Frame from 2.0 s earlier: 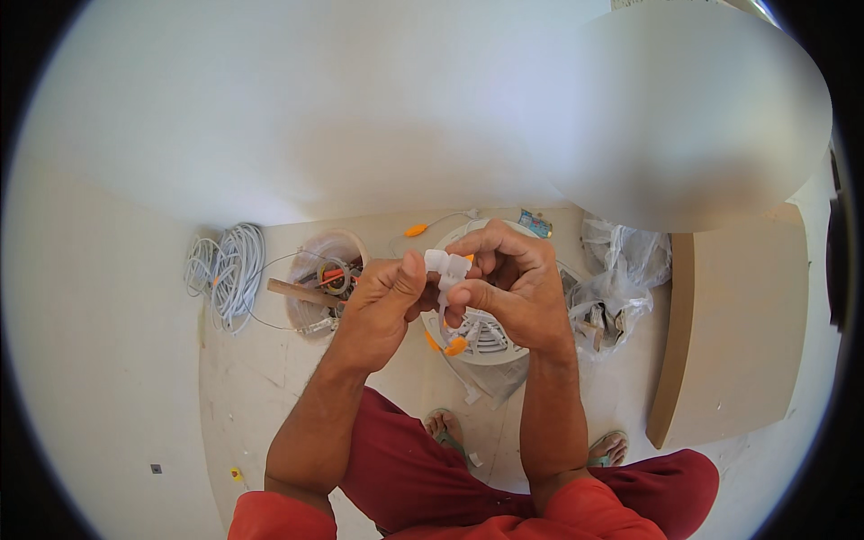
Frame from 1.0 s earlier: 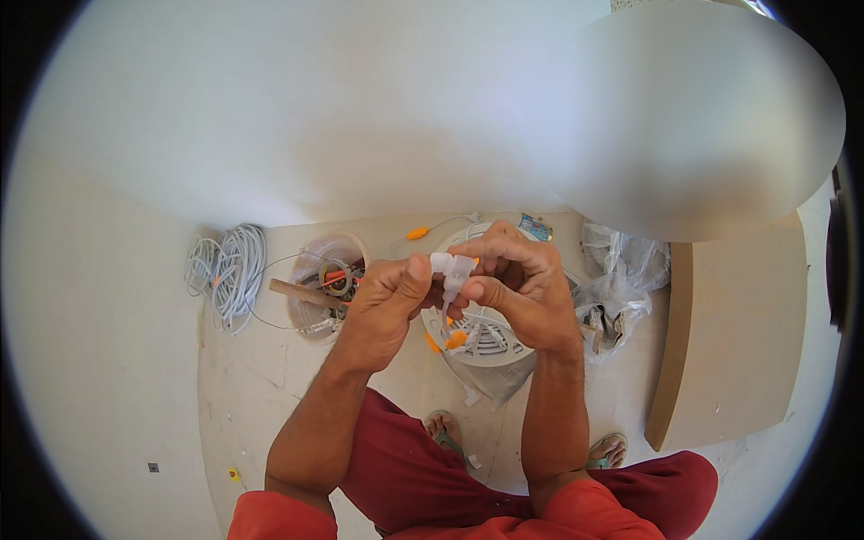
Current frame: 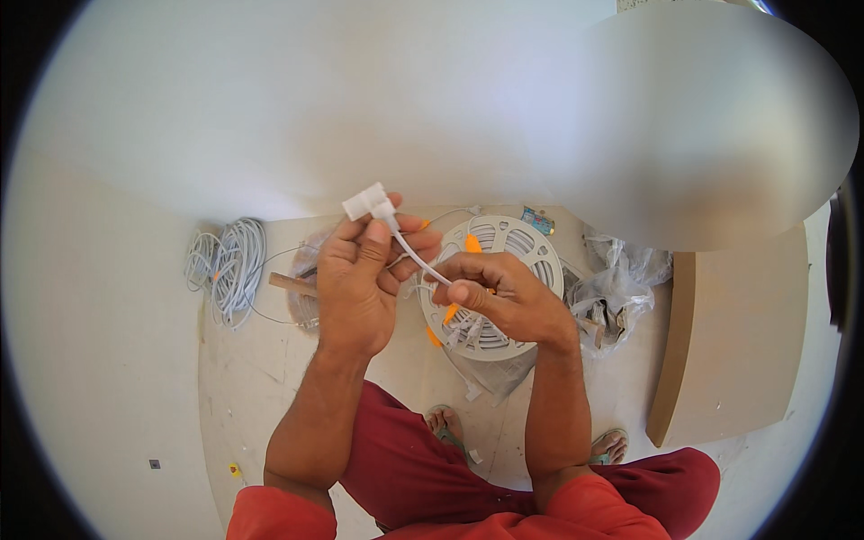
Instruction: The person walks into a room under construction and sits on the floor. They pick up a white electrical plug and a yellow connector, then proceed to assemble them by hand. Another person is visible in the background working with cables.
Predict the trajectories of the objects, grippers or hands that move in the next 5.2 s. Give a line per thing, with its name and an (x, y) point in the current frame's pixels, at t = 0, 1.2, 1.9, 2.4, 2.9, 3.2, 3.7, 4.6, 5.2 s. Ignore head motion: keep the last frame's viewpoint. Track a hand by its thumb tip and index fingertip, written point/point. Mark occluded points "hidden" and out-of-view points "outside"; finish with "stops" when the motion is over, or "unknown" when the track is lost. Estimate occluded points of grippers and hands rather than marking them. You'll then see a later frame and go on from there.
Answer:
white power cord with orange adapter: (448, 282) (459, 268) (457, 269) (437, 252) (445, 257) (475, 226) (468, 284) (477, 287) (477, 287)
white power cord with orange adapter: (433, 336) (433, 336) (433, 336) (433, 336) (433, 336) (433, 336) (433, 336) (432, 337) (390, 311)
left hand: (378, 218)/(394, 200) (427, 246)/(417, 206) (426, 250)/(411, 206) (402, 234)/(412, 228) (411, 240)/(422, 228) (453, 314)/(441, 280) (437, 319)/(430, 288) (406, 249)/(405, 241) (394, 233)/(398, 241)
right hand: (450, 289)/(438, 285) (449, 295)/(450, 259) (455, 281)/(459, 269) (446, 280)/(456, 238) (452, 274)/(455, 258) (483, 233)/(490, 228) (473, 270)/(479, 263) (438, 366)/(434, 353) (402, 312)/(397, 297)

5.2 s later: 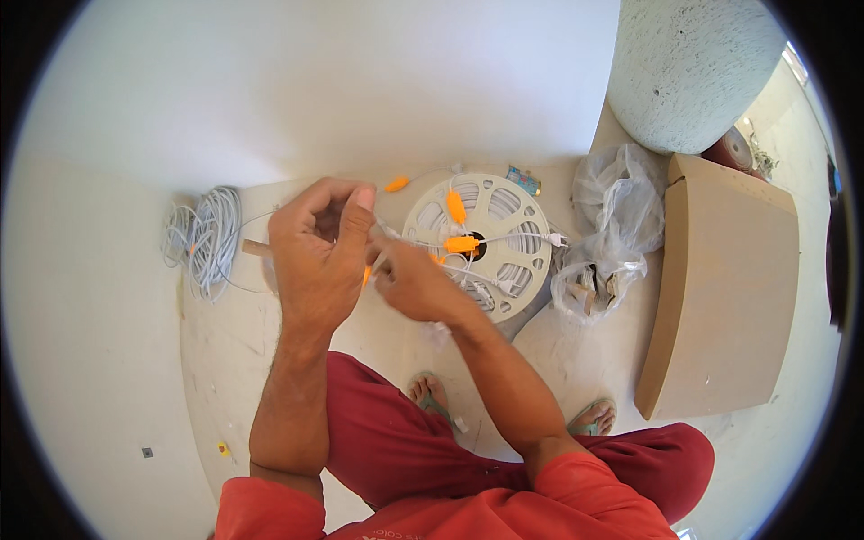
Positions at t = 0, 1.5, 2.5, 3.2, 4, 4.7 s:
white power cord with orange adapter: (367, 274) (371, 195) (398, 277) (336, 216) (558, 316) (659, 395)
left hand: (370, 186)/(375, 195) (393, 192)/(403, 180) (321, 171)/(352, 152) (204, 186)/(207, 182) (294, 167)/(319, 144) (424, 237)/(414, 185)
right hand: (381, 276)/(375, 259) (422, 252)/(428, 230) (446, 287)/(437, 278) (476, 263)/(476, 256) (523, 197)/(540, 139) (483, 234)/(492, 146)

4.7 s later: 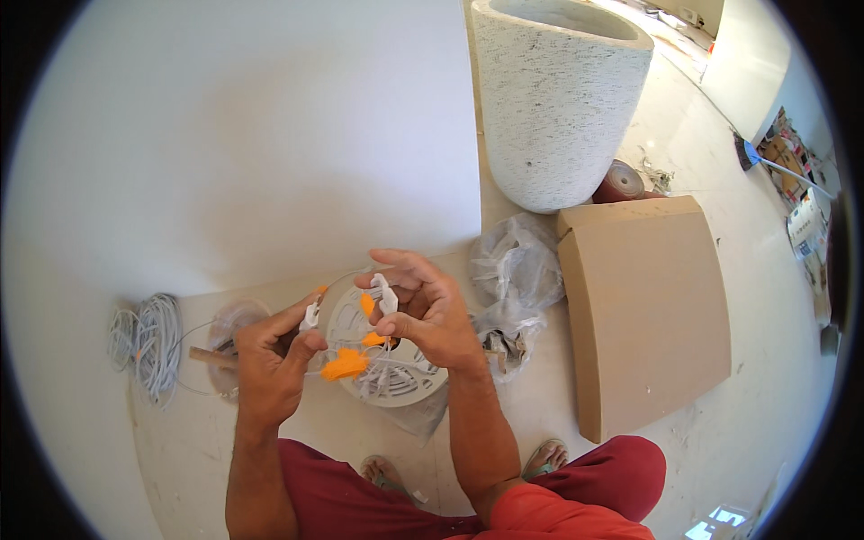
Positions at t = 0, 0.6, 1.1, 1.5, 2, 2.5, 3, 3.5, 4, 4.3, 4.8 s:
left hand: (329, 332)/(320, 294) (346, 350)/(335, 298) (345, 346)/(337, 308) (342, 341)/(334, 305) (346, 341)/(326, 322) (338, 339)/(319, 319) (337, 345)/(328, 311) (337, 346)/(330, 319) (332, 343)/(324, 308) (334, 346)/(322, 308) (333, 343)/(319, 319)
right hand: (373, 324)/(374, 256) (395, 330)/(375, 286) (395, 310)/(376, 287) (388, 324)/(376, 293) (385, 336)/(375, 290) (392, 308)/(377, 295) (367, 320)/(367, 310) (360, 327)/(359, 317) (349, 331)/(347, 313) (344, 338)/(341, 319) (342, 341)/(340, 325)

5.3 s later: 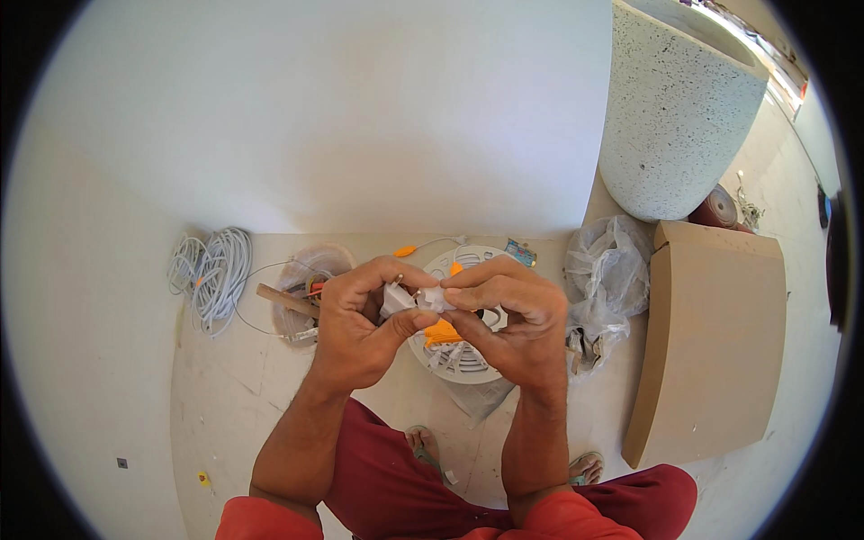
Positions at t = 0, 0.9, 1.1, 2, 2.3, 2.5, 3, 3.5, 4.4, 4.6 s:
white power cord with orange adapter: (443, 331) (452, 351) (447, 348) (422, 311) (419, 311) (433, 344) (440, 357) (444, 339) (432, 325) (412, 324)
left hand: (444, 317)/(431, 282) (435, 304)/(436, 289) (435, 305)/(438, 288) (441, 324)/(443, 291) (443, 327)/(445, 295) (442, 311)/(441, 285) (442, 305)/(443, 281) (427, 288)/(419, 284) (288, 286)/(351, 265) (265, 290)/(325, 265)
right hand: (448, 309)/(451, 298) (460, 295)/(462, 277) (465, 286)/(456, 274) (474, 299)/(468, 278) (474, 302)/(470, 280) (469, 297)/(464, 278) (462, 298)/(461, 287) (442, 296)/(440, 294) (516, 250)/(522, 269) (468, 283)/(482, 291)

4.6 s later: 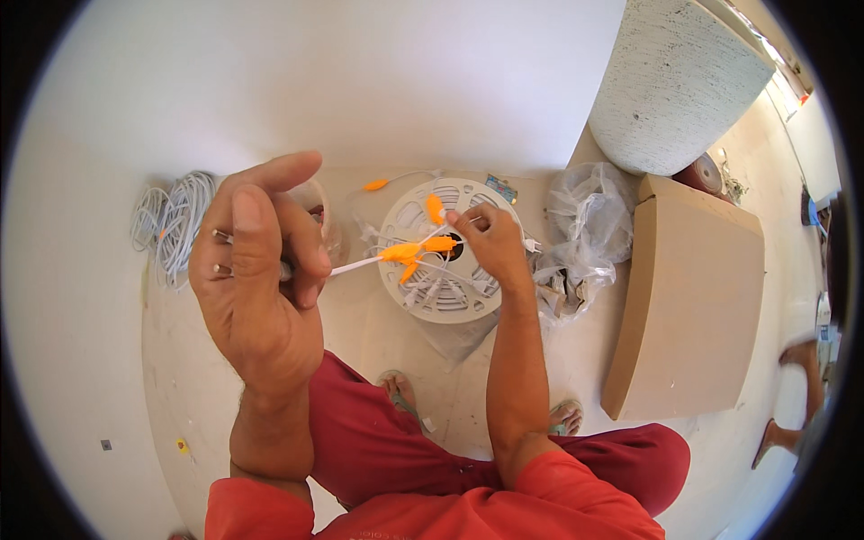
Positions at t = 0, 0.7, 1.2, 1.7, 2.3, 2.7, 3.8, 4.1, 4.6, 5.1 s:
white power cord with orange adapter: (439, 244) (437, 238) outside hidden hidden hidden hidden hidden hidden hidden
white power cord with orange adapter: (400, 252) (346, 250) (223, 105) (429, 109) (570, 160) (586, 205) hidden hidden hidden hidden
left hand: (232, 195)/(310, 168) (252, 173)/(297, 168) unknown
right hand: (454, 214)/(467, 224) (448, 252)/(455, 245) (474, 91)/(487, 109) unknown

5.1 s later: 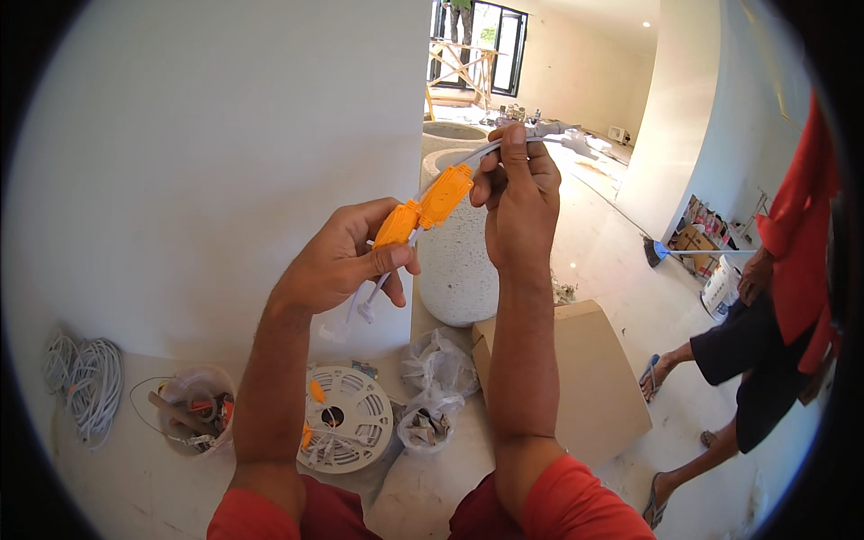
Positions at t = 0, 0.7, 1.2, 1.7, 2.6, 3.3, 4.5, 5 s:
white power cord with orange adapter: (445, 196) (446, 194) (436, 190) (414, 219) (383, 214) (377, 222) (403, 219) (362, 239)
white power cord with orange adapter: (397, 227) (398, 220) (389, 206) (392, 202) (363, 202) (366, 205) (387, 201) (345, 223)
left hand: (419, 244)/(424, 234) (412, 227)/(426, 228) (396, 204)/(419, 211) (384, 191)/(426, 200) (408, 222)/(391, 213) (397, 226)/(395, 200) (52, 256)/(59, 239) unknown
right hand: (523, 125)/(492, 142) (526, 125)/(487, 136) (521, 125)/(476, 127) (479, 135)/(446, 123) (425, 148)/(398, 170) (385, 206)/(385, 180) (433, 174)/(418, 167) (379, 183)/(372, 189)

